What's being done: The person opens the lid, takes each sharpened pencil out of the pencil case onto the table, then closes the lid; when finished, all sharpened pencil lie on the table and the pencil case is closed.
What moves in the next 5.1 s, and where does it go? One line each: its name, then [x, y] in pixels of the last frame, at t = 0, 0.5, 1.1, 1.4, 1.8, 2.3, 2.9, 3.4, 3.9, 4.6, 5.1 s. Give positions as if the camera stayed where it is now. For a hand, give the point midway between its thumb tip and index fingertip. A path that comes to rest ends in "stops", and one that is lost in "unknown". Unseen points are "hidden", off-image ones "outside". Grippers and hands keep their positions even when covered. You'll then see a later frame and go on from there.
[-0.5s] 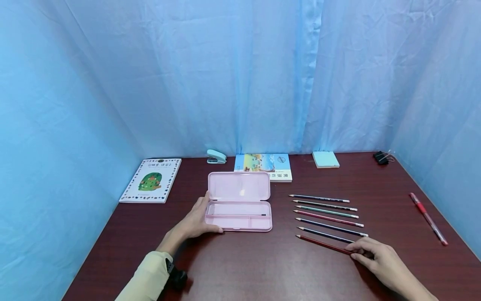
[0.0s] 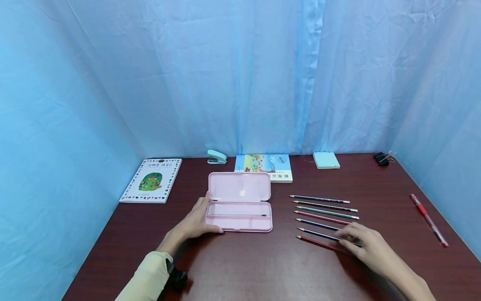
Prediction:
pink pencil: [238, 215] [238, 215] [238, 212] [238, 215] [238, 215] [240, 213] [289, 226] [322, 256] [330, 259] stops
right hand: [338, 236] [282, 217] [252, 216] [253, 213] [253, 214] [257, 211] [301, 225] [338, 256] [347, 263] [345, 258] [307, 212]

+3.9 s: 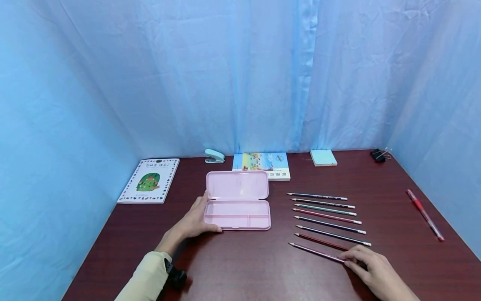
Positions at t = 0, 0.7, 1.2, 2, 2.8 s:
right hand: [345, 259] [343, 255] [305, 210] [268, 180] [265, 203]

